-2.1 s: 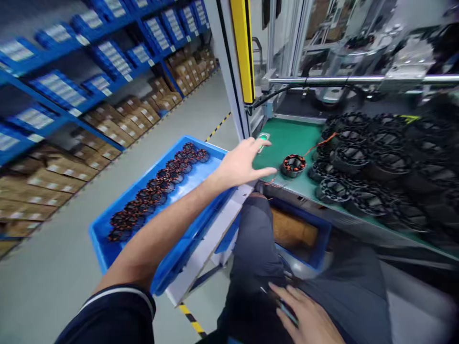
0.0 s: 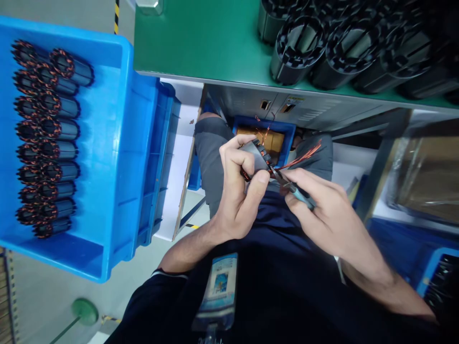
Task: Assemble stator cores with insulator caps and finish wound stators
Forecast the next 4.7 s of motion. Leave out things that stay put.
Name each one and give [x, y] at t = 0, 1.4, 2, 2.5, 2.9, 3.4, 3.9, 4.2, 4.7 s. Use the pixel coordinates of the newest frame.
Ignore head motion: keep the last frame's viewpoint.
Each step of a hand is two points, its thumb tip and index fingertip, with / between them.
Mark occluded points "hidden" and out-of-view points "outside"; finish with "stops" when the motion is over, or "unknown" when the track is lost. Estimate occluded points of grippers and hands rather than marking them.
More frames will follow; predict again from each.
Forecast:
copper-wound stator: hidden [271, 174] [266, 169] [260, 160] [261, 162] [268, 168] [277, 173] stops
blue-handled wire cutters: [294, 189] [301, 183] [303, 189] [288, 171] [293, 173] [306, 182] [313, 189] [312, 186] [314, 185]
right hand: [287, 196]/[268, 180] [274, 198]/[283, 191] [298, 192]/[282, 164] [280, 174]/[267, 159] [289, 176]/[272, 148] [297, 181]/[291, 149] [295, 191]/[287, 160] [297, 184]/[286, 156] [300, 182]/[289, 157]

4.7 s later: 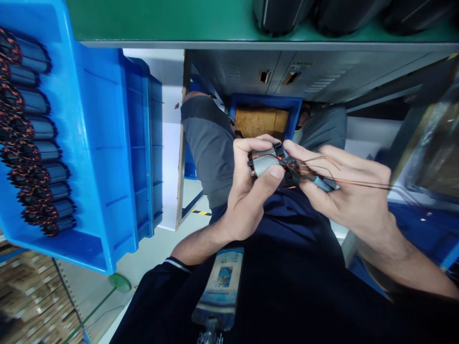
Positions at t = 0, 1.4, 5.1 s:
copper-wound stator: [268, 166] [257, 160] hidden
blue-handled wire cutters: [316, 178] [297, 165] hidden
left hand: [285, 167]/[268, 150] [272, 152]/[265, 152] unknown
right hand: [299, 173]/[283, 144] [292, 166]/[275, 129] outside

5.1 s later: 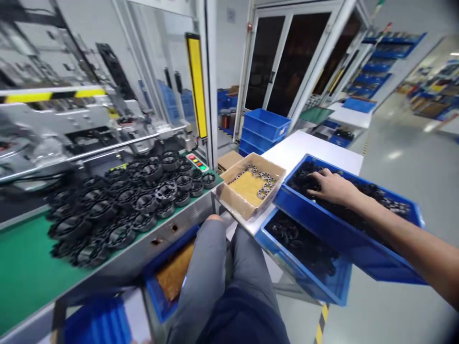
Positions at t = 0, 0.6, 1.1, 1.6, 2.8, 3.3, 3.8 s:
silver slotted stator core: hidden hidden hidden [257, 171] hidden [211, 249] [211, 253]
silver slotted stator core: hidden hidden hidden [256, 183] hidden [214, 276] [212, 283]
black plastic insulator cap: hidden hidden hidden [331, 163] [222, 250] [221, 251] [220, 255]
black plastic insulator cap: hidden hidden hidden [340, 167] [238, 238] [237, 250] [238, 262]
right hand: [303, 185]/[310, 177] [312, 186]/[310, 175] [315, 187]/[318, 181] [326, 169]/[336, 171] [218, 272]/[227, 237] [217, 271]/[221, 245] [221, 276]/[221, 253]

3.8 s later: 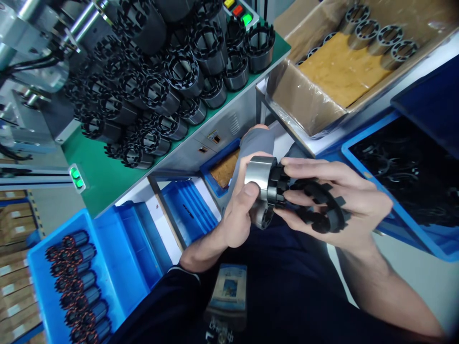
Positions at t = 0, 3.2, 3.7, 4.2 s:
silver slotted stator core: [259, 178] hidden [265, 187] [283, 184]
silver slotted stator core: [262, 215] hidden [268, 212] [295, 211]
right hand: [274, 207]/[288, 190] [332, 181]/[327, 176] [398, 159]/[385, 148] [336, 191]/[357, 189]

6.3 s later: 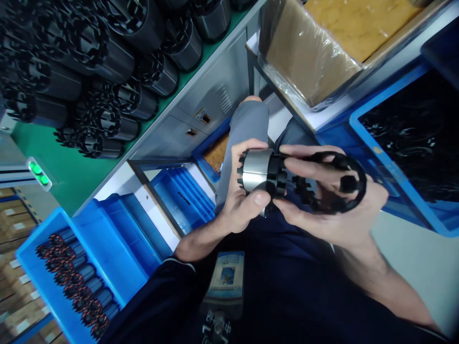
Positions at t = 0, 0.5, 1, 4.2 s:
silver slotted stator core: [256, 170] [251, 176] hidden [247, 147]
silver slotted stator core: [266, 207] [264, 210] hidden [264, 188]
black toothed insulator cap: [277, 176] [273, 181] [281, 183] [262, 141]
black toothed insulator cap: [331, 183] [324, 196] [330, 202] [289, 189]
left hand: [264, 192]/[262, 147] [255, 215]/[255, 152] unknown
right hand: [270, 199]/[289, 161] [268, 206]/[280, 175] [273, 206]/[292, 179] [279, 214]/[308, 208]

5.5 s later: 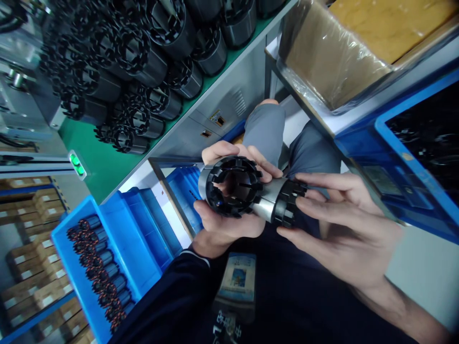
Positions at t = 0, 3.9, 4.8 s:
left hand: [166, 208]/[236, 153] outside outside

